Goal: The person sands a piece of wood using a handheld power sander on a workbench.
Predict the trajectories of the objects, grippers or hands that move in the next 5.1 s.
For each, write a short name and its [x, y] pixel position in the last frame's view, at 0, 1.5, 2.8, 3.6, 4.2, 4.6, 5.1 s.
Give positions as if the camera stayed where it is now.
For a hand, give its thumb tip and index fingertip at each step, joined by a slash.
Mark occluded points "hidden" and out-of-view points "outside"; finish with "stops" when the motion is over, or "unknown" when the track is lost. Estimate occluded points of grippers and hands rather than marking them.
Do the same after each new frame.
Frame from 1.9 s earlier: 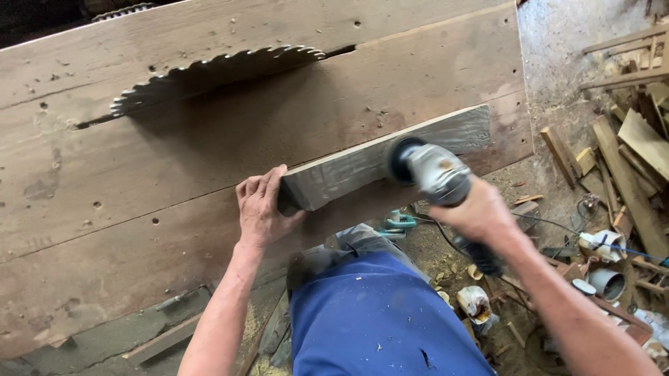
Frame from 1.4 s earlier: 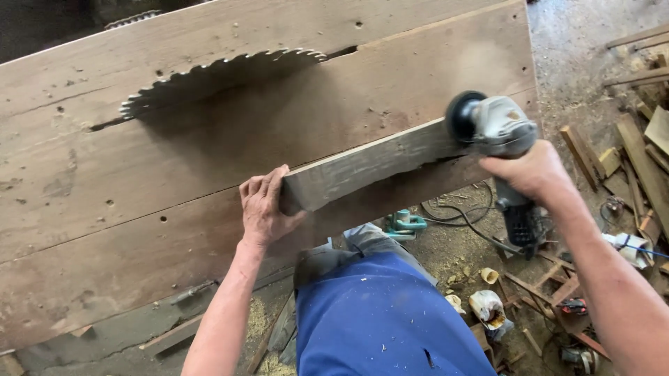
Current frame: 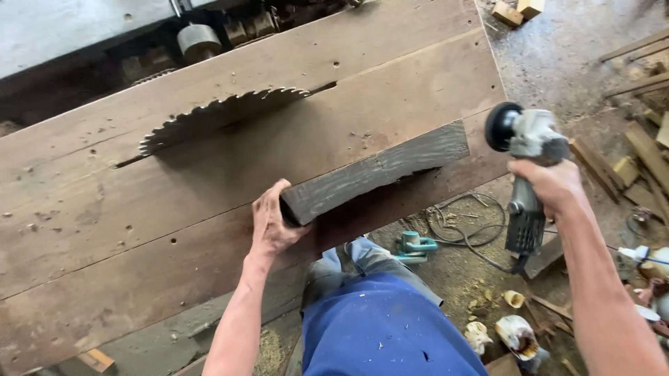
handheld power sander: [533, 159] [505, 228] [354, 269] [436, 235] [393, 246] [537, 186] [528, 259]
thick gray wood block with chipped corner: [376, 172] [384, 181] [388, 196] [380, 185] [385, 177] [389, 184] [390, 186]
left hand: [311, 223]/[288, 183] [307, 232]/[305, 181] [279, 215]/[306, 197] [279, 213]/[302, 194] [281, 206]/[305, 192] [318, 269]/[307, 194] [314, 224]/[327, 210]
right hand: [513, 171]/[522, 165] [482, 248]/[492, 228] [362, 278]/[370, 258] [419, 252]/[443, 236] [381, 264]/[401, 244] [519, 194]/[522, 181] [503, 264]/[515, 250]

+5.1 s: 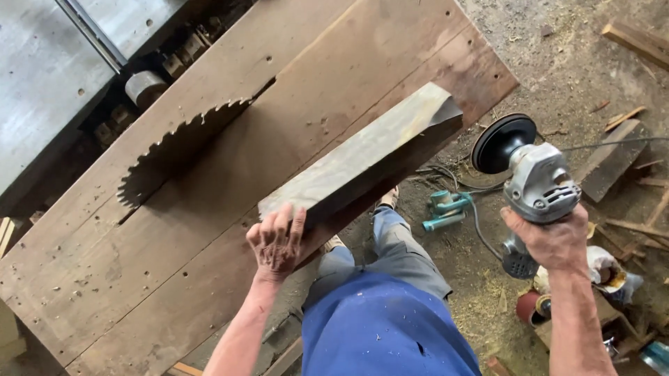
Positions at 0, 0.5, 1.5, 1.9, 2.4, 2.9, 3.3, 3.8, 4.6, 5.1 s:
handheld power sander: [535, 195] [389, 262] [438, 206] [353, 256] [516, 188] [512, 230] [350, 257] [407, 222] [361, 244] [524, 168]
thick gray wood block with chipped corner: [361, 162] [379, 170] [374, 176] [376, 173] [384, 155] [393, 163] [393, 162] [386, 165] stops
left hand: [297, 224]/[301, 207] [306, 184]/[311, 187] [308, 199]/[313, 189] [305, 194]/[313, 190] [329, 232]/[311, 176] [328, 201]/[323, 194] [318, 173]/[328, 171] [318, 182]/[328, 174] [318, 180]/[328, 171] [317, 188]/[319, 168]
right hand: [506, 210]/[518, 190] [379, 289]/[399, 264] [416, 228]/[445, 216] [360, 281]/[372, 254] [477, 202]/[498, 195] [485, 243]/[497, 231] [350, 281]/[366, 254] [389, 240]/[414, 231] [364, 263]/[381, 244] [498, 188]/[508, 180]

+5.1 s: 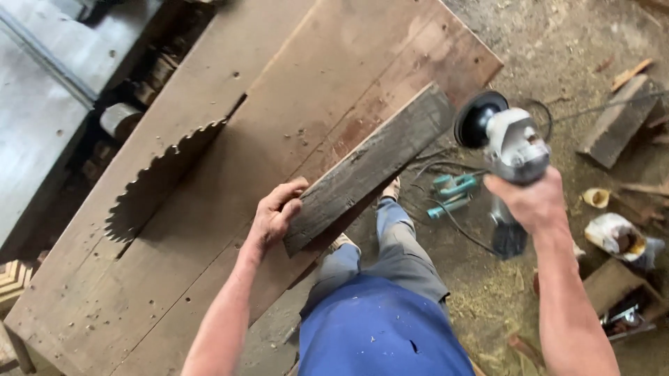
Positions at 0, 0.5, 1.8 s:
handheld power sander: [512, 159] [487, 196] [551, 288]
thick gray wood block with chipped corner: [368, 167] [368, 169] [142, 276]
left hand: [300, 204]/[301, 181] [309, 246]/[287, 206] [162, 288]/[110, 280]
right hand: [487, 183]/[497, 172] [464, 227]/[481, 198] [562, 250]/[558, 251]

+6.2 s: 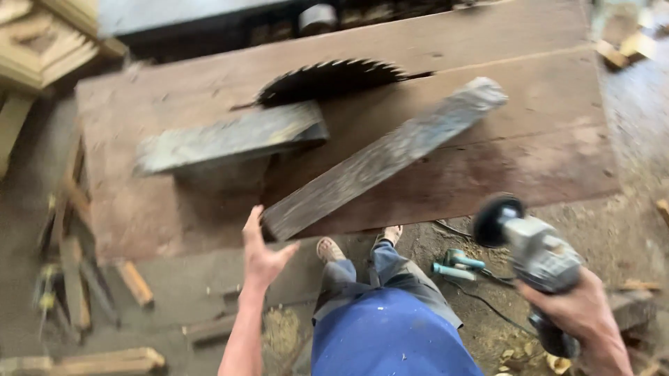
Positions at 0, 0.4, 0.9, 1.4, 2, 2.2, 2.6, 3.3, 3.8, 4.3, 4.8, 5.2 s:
handheld power sander: [544, 266] [310, 238] [455, 158] [440, 145] [335, 213] [414, 169] [520, 114] [315, 238] [518, 142] [324, 239] [488, 109] [369, 210]
long gray wood beam: [385, 159] [389, 157] [383, 170] [382, 165] [382, 163] [368, 175] [380, 166] [378, 162] [380, 167] [371, 169] [366, 175] [372, 162]
left hand: [298, 246]/[261, 210] [295, 236]/[272, 205] [298, 238]/[273, 207] [292, 241]/[276, 205] [291, 237]/[273, 203] [292, 237]/[275, 204] [293, 230]/[275, 204] [295, 238]/[273, 204] [303, 244]/[276, 208] [306, 266]/[265, 228] [304, 265]/[277, 232] [305, 266]/[277, 234]
right hand: [518, 289]/[533, 280] [330, 264]/[339, 232] [427, 189]/[451, 174] [421, 173]/[433, 162] [344, 239]/[361, 215] [394, 196]/[418, 183] [494, 136]/[503, 134] [328, 265]/[344, 232] [490, 163]/[509, 157] [344, 261]/[357, 235] [459, 138]/[480, 130] [362, 244]/[384, 214]

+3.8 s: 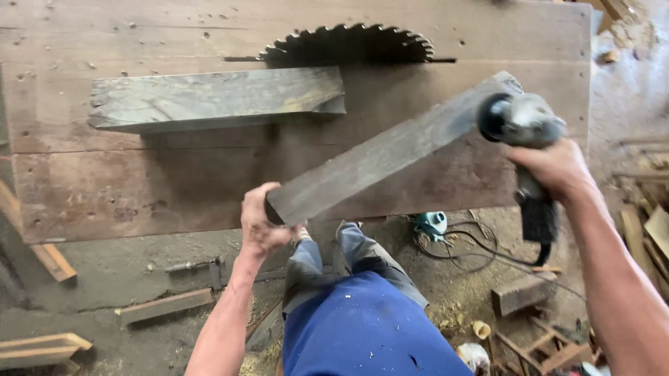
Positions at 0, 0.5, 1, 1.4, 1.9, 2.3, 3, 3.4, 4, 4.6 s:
handheld power sander: [531, 140] [335, 222] [512, 103] [382, 194] [431, 164] [296, 240] [456, 135] [494, 114] [357, 203] [475, 159]
long gray wood beam: [392, 149] [386, 149] [376, 149] [378, 143] [361, 164] [377, 155] [373, 162] [372, 158] [376, 151] [378, 157]
left hand: [300, 225]/[274, 183] [301, 248]/[260, 205] [299, 247]/[272, 210] [300, 248]/[271, 213] [295, 247]/[265, 209] [295, 247]/[265, 210] [293, 249]/[269, 211] [297, 248]/[267, 209] [293, 249]/[264, 207] [296, 246]/[259, 208]
right hand: [503, 157]/[517, 153] [358, 246]/[369, 220] [481, 129]/[497, 123] [375, 229]/[395, 199] [410, 189]/[417, 181] [321, 265]/[332, 238] [423, 160]/[444, 151] [475, 132]/[480, 128] [350, 239]/[371, 209] [448, 182]/[460, 175]

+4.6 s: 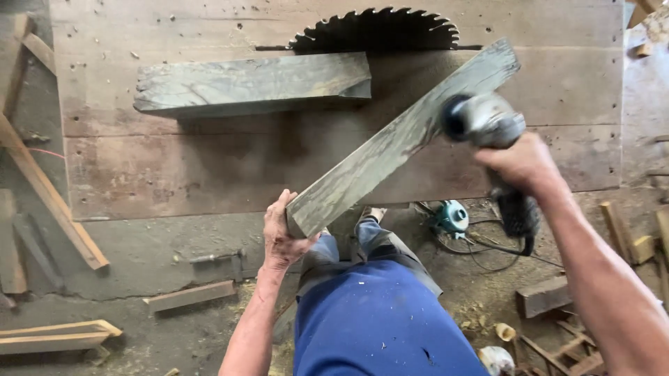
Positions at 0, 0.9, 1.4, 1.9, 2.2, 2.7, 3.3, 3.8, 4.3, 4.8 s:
handheld power sander: [499, 141] [405, 181] [556, 107] [378, 215] [356, 230] [439, 190] [564, 113] [395, 177] [329, 188] [448, 118]
long gray wood beam: [402, 139] [420, 116] [429, 122] [412, 141] [393, 150] [409, 149] [414, 145] [332, 153] stops
left hand: [319, 233]/[285, 193] [305, 229]/[278, 193] [309, 232]/[284, 194] [304, 241]/[294, 210] [302, 234]/[296, 213] [304, 238]/[304, 221] [308, 239]/[293, 211] [308, 243]/[274, 216] [299, 264]/[276, 249] [293, 242]/[263, 223]
right hand: [472, 164]/[484, 159] [401, 213]/[421, 189] [529, 124]/[533, 122] [385, 251]/[403, 219] [371, 263]/[384, 235] [429, 229]/[449, 208] [542, 133]/[548, 129] [378, 199]/[381, 183] [299, 213]/[330, 192] [427, 138]/[440, 135]

